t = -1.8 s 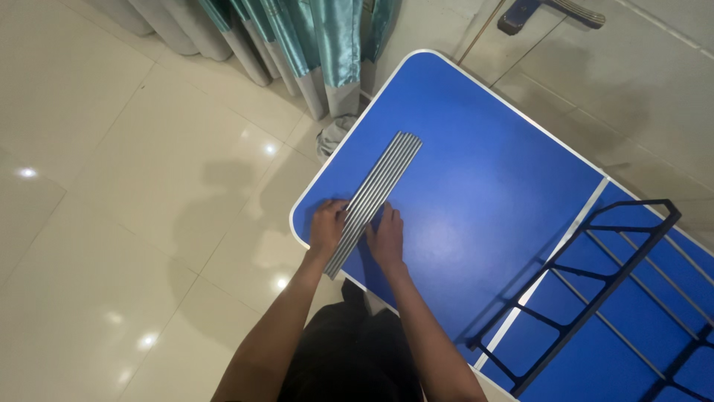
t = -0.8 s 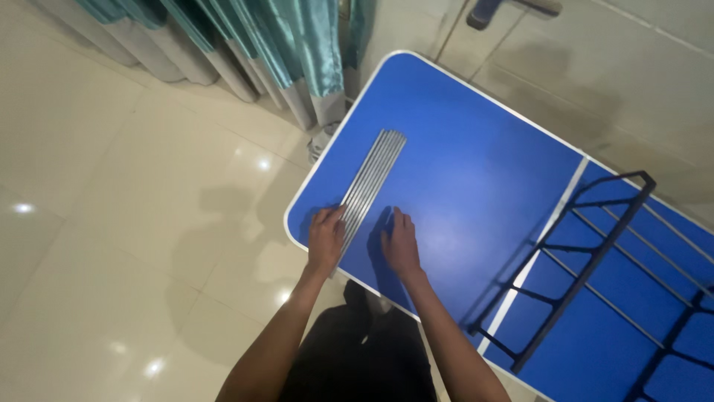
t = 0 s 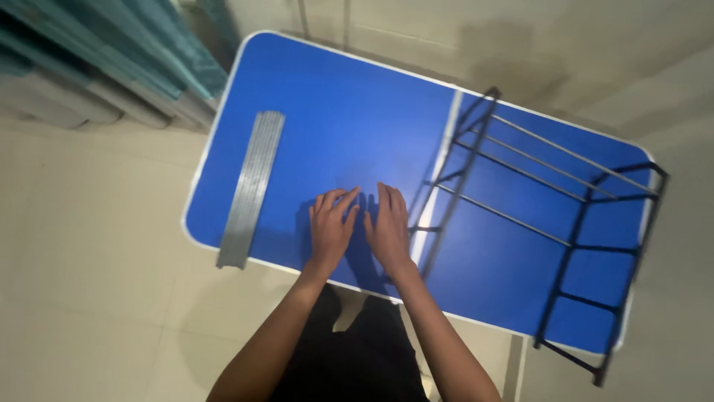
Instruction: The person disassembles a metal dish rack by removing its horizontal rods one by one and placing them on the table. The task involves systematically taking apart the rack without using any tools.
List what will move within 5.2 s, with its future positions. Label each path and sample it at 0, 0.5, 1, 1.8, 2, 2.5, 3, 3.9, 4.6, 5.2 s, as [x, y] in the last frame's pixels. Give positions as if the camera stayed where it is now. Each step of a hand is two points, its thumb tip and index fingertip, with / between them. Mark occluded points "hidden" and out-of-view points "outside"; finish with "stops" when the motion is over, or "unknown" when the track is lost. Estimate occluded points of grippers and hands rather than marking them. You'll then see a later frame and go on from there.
silver metal rod: [502, 214] [502, 214] [519, 215] [517, 220] [519, 220] [518, 218] [526, 208] [526, 208] [499, 208] [487, 208]
left hand: [357, 208]/[357, 188] [428, 193]/[431, 177] [430, 191]/[428, 185] [441, 191]/[439, 188] [443, 189]/[438, 188] [439, 188]/[433, 183] [437, 185]/[438, 173] [566, 224]/[577, 209] [585, 236]/[590, 233] [571, 234]/[576, 232]
right hand: [368, 213]/[381, 183] [464, 204]/[475, 180] [463, 199]/[462, 181] [445, 192]/[446, 188] [446, 192]/[446, 187] [445, 194]/[446, 188] [456, 197]/[462, 174] [579, 226]/[599, 207] [633, 254]/[640, 239] [588, 241]/[587, 235]

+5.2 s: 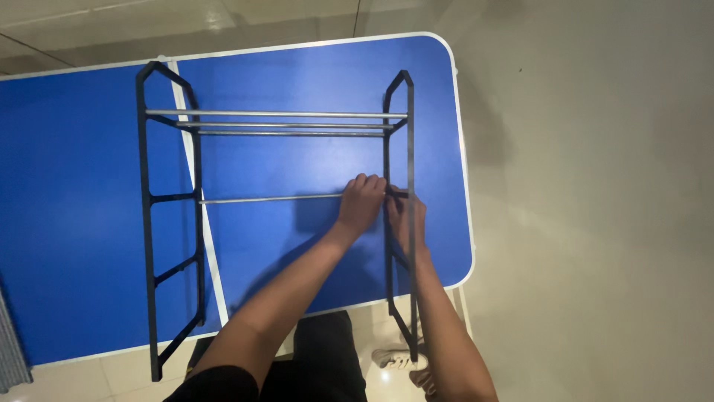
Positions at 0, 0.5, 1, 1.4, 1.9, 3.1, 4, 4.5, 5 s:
silver metal rod: [293, 198] [289, 202] [291, 212] [302, 221] [327, 202] [141, 272] [28, 323] [5, 301] [14, 267]
left hand: [379, 192]/[381, 188] [387, 198]/[380, 193] [390, 201]/[382, 198] [405, 217]/[398, 209] [413, 222]/[405, 212] [163, 281]/[154, 271] outside outside outside
right hand: [390, 196]/[390, 188] [395, 197]/[394, 191] [413, 202]/[415, 189] [431, 206]/[431, 195] [449, 229]/[451, 224] [189, 275]/[182, 262] [4, 329]/outside [20, 293]/outside [36, 279]/[24, 250]

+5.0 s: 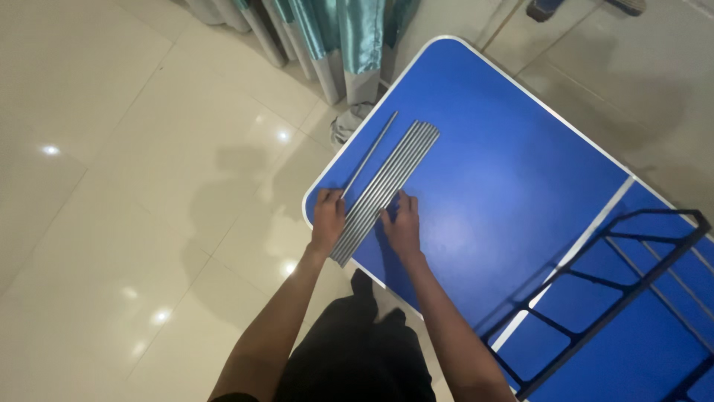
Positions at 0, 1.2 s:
silver metal rod: [356, 178] [370, 181]

